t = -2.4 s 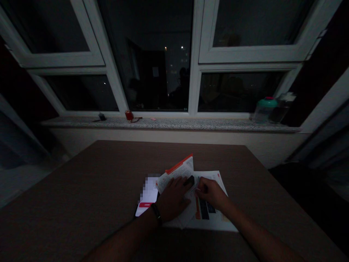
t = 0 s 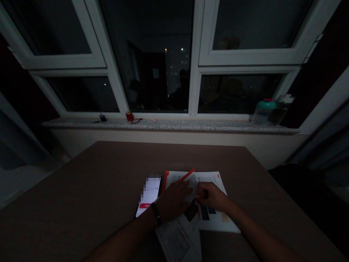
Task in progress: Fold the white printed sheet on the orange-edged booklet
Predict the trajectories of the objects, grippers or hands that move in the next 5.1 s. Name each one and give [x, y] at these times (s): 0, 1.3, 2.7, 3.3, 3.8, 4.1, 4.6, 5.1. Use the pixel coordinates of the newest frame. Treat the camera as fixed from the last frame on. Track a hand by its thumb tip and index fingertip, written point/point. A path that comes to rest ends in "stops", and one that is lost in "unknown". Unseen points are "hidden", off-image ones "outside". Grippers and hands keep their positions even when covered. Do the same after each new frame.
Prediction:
white printed sheet: [180, 220] [177, 224] [172, 228] [170, 228] [168, 230] stops
small pink paper cutter: [197, 195] [197, 199] [199, 187] [199, 188] [197, 191] [199, 186] [201, 185] [201, 185]
right hand: [197, 200]/[202, 198] [199, 202]/[202, 200] [199, 190]/[202, 191] [199, 190]/[202, 191] [198, 193]/[202, 193] [200, 188]/[203, 189] stops

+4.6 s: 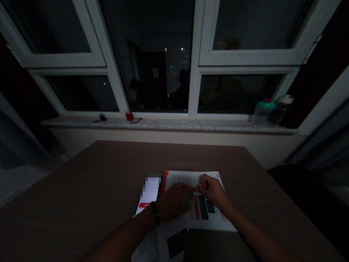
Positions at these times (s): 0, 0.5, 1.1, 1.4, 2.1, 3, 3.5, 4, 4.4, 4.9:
white printed sheet: [165, 231] [165, 230] [165, 230] [166, 230] [174, 221] [190, 212] [191, 202] [189, 201] [190, 201] [187, 195]
left hand: [191, 209]/[197, 196] [190, 208]/[198, 192] [191, 209]/[197, 194] [191, 210]/[197, 201] [187, 200]/[192, 192] [188, 201]/[193, 189] [186, 197]/[188, 184] [186, 198]/[188, 183] [185, 200]/[192, 187] [185, 198]/[185, 181]

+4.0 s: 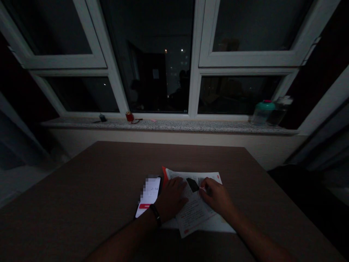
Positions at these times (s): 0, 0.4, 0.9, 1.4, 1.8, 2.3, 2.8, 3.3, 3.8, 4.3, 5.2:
white printed sheet: [190, 202] [190, 202] [187, 195] [190, 201] [191, 201] [190, 201] [190, 199] [189, 196] [185, 194] [181, 193] [178, 190]
small pink paper cutter: [203, 188] [203, 187] [202, 190] [202, 187] [196, 193] [198, 192] [199, 192] [201, 190] [203, 189] [207, 184] [207, 186]
left hand: [186, 199]/[188, 184] [186, 201]/[192, 188] [186, 199]/[185, 182] [186, 204]/[193, 190] [185, 202]/[193, 190] [185, 201]/[193, 189] [186, 201]/[192, 188] [186, 199]/[192, 188] [188, 203]/[187, 189] [192, 212]/[192, 190] [188, 199]/[189, 187]
right hand: [203, 189]/[203, 189] [203, 189]/[202, 189] [202, 190]/[202, 191] [203, 186]/[202, 187] [196, 199]/[196, 199] [199, 197]/[198, 198] [200, 191]/[200, 193] [195, 212]/[192, 210] [203, 190]/[202, 190] [208, 188]/[203, 181] [206, 186]/[204, 186]

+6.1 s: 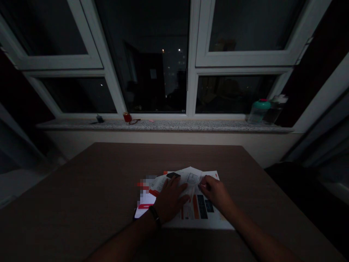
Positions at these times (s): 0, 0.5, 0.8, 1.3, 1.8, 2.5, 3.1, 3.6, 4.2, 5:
white printed sheet: [177, 189] [177, 189] [177, 189] [177, 190] [179, 189] [185, 191] [196, 193] [195, 191] [193, 190] [191, 190]
small pink paper cutter: [202, 185] [205, 184] [203, 182] [204, 182] [202, 183] [206, 178] [200, 181] [196, 182] [194, 184] [193, 187]
left hand: [187, 197]/[187, 186] [187, 196]/[188, 185] [187, 196]/[188, 185] [187, 196]/[188, 185] [189, 199]/[189, 184] [188, 203]/[192, 189] [187, 206]/[197, 191] [187, 197]/[195, 184] [190, 204]/[195, 186] [188, 203]/[191, 187]
right hand: [203, 186]/[203, 188] [201, 185]/[204, 188] [202, 185]/[202, 184] [203, 185]/[206, 187] [201, 185]/[201, 185] [204, 181]/[206, 177] [200, 185]/[198, 179] [199, 190]/[194, 179] [197, 193]/[193, 176] [199, 201]/[193, 182]

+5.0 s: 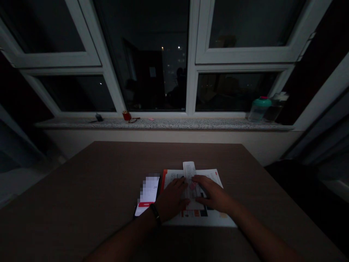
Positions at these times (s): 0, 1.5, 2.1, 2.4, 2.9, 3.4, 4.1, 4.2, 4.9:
left hand: [188, 201]/[191, 185] [190, 207]/[193, 187] stops
right hand: [199, 199]/[193, 180] [197, 202]/[191, 181] [197, 204]/[191, 182] [197, 204]/[191, 182] [197, 204]/[191, 182] [203, 207]/[194, 182] stops

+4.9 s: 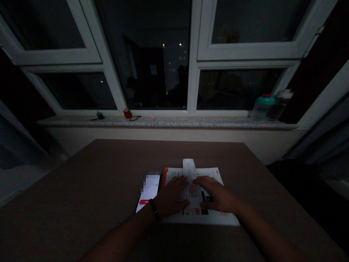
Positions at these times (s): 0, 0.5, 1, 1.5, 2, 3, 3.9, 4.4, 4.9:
right hand: [204, 207]/[194, 184] [203, 205]/[194, 185] [203, 205]/[194, 185] [201, 197]/[194, 182] [205, 202]/[195, 181] [199, 199]/[192, 182] [199, 198]/[194, 177] [199, 199]/[194, 177] [200, 193]/[194, 177]

